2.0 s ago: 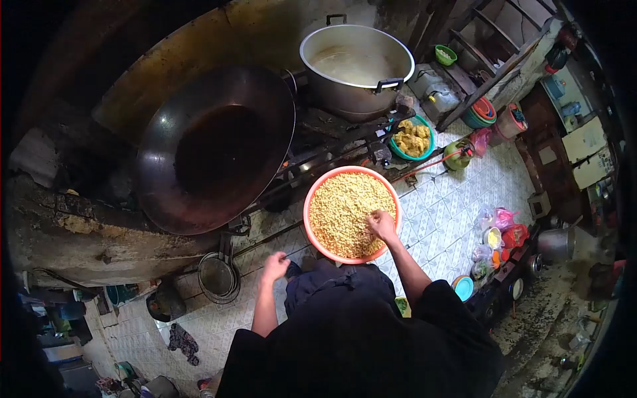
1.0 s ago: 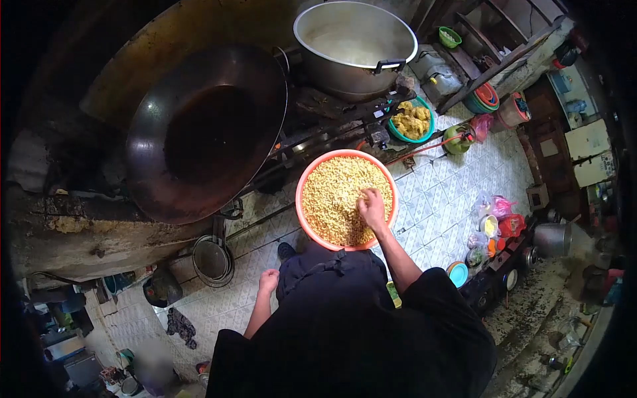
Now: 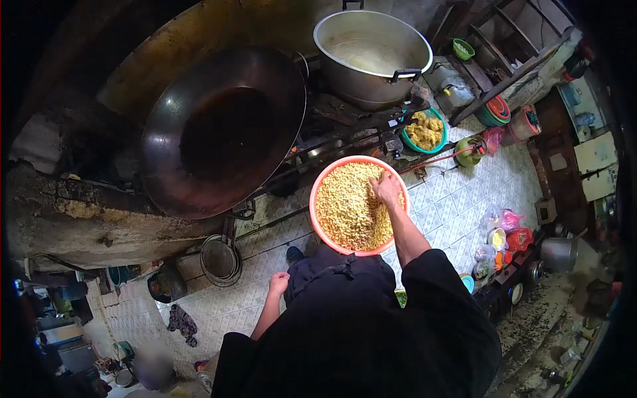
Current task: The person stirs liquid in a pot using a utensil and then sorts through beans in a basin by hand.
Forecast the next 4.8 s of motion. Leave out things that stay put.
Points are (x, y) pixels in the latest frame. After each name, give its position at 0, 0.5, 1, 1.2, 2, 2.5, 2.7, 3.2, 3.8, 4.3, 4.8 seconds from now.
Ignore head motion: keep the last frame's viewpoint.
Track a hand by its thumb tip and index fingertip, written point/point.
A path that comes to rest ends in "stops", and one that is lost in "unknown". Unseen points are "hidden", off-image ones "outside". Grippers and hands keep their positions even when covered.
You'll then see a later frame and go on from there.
left hand: (288, 275)/(287, 274) (288, 275)/(288, 275) (286, 282)/(287, 282) (287, 281)/(288, 282) (292, 273)/(292, 273) (288, 264)/(290, 264) (302, 233)/(302, 230) (344, 221)/(332, 206) (359, 209)/(359, 201) (360, 211)/(360, 205) (317, 217)/(308, 211)
right hand: (374, 181)/(383, 176) (361, 197)/(362, 191) (347, 178)/(356, 174) (353, 193)/(357, 188) (366, 208)/(366, 203) (366, 200)/(367, 200) (372, 201)/(372, 199) (379, 212)/(389, 210) (373, 206)/(375, 198) (378, 204)/(378, 201) (402, 209)/(409, 206)

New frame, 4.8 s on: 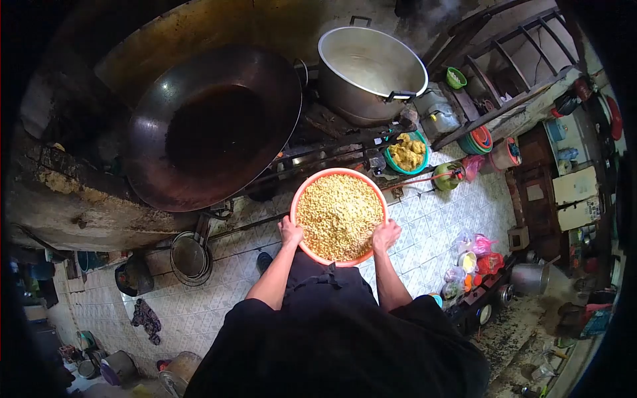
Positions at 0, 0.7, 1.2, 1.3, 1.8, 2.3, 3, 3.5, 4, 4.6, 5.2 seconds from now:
left hand: (298, 224)/(289, 217) (299, 234)/(295, 228) (294, 234)/(288, 230) (295, 234)/(291, 229) (318, 213)/(320, 208) (328, 217)/(328, 215) (329, 224)/(329, 217) (319, 211)/(321, 207) (322, 218)/(327, 215) (323, 217)/(327, 212) (301, 214)/(305, 210)
right hand: (381, 224)/(389, 222) (385, 223)/(383, 229) (378, 217)/(384, 215) (369, 214)/(375, 211) (357, 207)/(358, 208) (341, 210)/(339, 210) (349, 213)/(347, 205) (350, 207)/(327, 208) (336, 215)/(333, 210) (348, 213)/(346, 207) (350, 224)/(352, 221)

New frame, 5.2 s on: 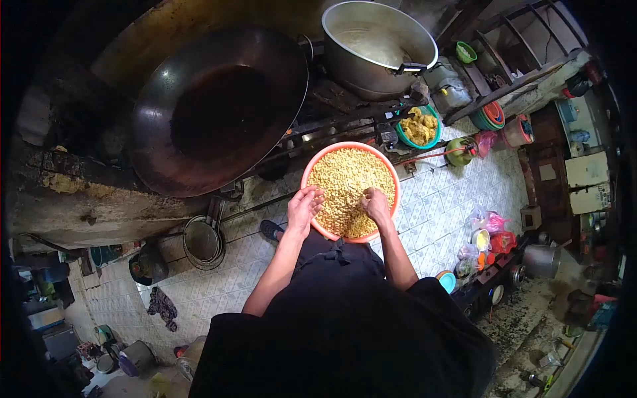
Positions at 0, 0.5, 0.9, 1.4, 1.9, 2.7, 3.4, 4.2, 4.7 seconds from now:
single pale yellow bean: hidden hidden hidden (341, 198) (341, 188) (354, 185) (352, 185) (345, 189) (342, 191)
left hand: (312, 192)/(315, 188) (315, 193)/(318, 190) (318, 194)/(321, 191) (336, 201)/(336, 197) (337, 194)/(337, 188) (350, 190)/(350, 185) (343, 189)/(347, 184) (339, 194)/(343, 188) (336, 196)/(340, 190)
right hand: (363, 200)/(365, 197) (362, 198)/(362, 197) (358, 204)/(357, 202) (342, 199)/(343, 196) (347, 190)/(344, 189) (364, 183)/(363, 181) (359, 189)/(358, 187) (351, 194)/(350, 192) (348, 198)/(347, 194)

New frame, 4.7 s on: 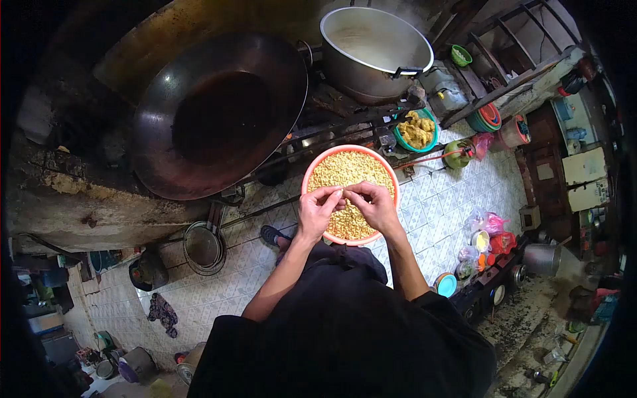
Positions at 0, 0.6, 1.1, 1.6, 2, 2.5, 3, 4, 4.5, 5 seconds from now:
left hand: (338, 194)/(342, 189) (339, 195)/(341, 188) (342, 197)/(342, 188) (347, 194)/(348, 188) (347, 190)/(349, 186) (350, 197)/(349, 196) (336, 202)/(337, 197) (340, 214)/(339, 208) (337, 206)/(338, 203) (338, 202)/(338, 198)
right hand: (350, 196)/(348, 192) (348, 194)/(346, 191) (350, 191)/(348, 190) (357, 192)/(354, 191) (360, 191)/(356, 190) (372, 194)/(371, 191) (366, 210)/(366, 203) (346, 209)/(346, 212) (344, 204)/(342, 204) (346, 201)/(343, 201)

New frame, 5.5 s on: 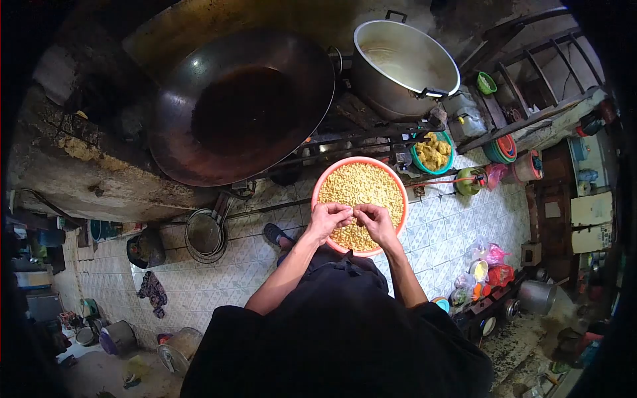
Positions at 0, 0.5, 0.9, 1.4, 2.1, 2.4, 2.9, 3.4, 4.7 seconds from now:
left hand: (348, 212)/(350, 209) (358, 211)/(359, 209) (355, 215)/(354, 215) (352, 221)/(352, 211) (331, 223)/(331, 220) (340, 223)/(340, 220) stops
right hand: (357, 212)/(354, 212) (363, 211)/(361, 210) (361, 218)/(359, 216) (388, 209)/(389, 205) (379, 198)/(380, 199) (380, 206)/(382, 207) (372, 212)/(374, 215) (369, 208)/(371, 212) (385, 212)/(385, 213)

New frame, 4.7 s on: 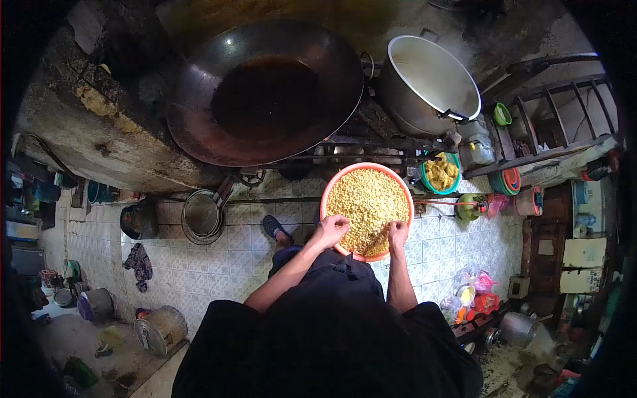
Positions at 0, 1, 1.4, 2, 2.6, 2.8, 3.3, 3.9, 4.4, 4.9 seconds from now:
left hand: (348, 226)/(346, 223) (347, 225)/(346, 222) (349, 224)/(348, 222) (350, 224)/(348, 222) (351, 217)/(351, 209) (351, 216)/(351, 208) (353, 215)/(354, 210) (355, 223)/(356, 219) (350, 224)/(351, 223) (340, 229)/(341, 229)
right hand: (391, 221)/(391, 222) (389, 227)/(391, 224) (389, 220)/(391, 220) (388, 212)/(387, 213) (356, 213)/(353, 213) (358, 213)/(354, 215) (361, 212)/(357, 215) (363, 224)/(360, 222) (358, 232)/(357, 226) (346, 237)/(345, 234)

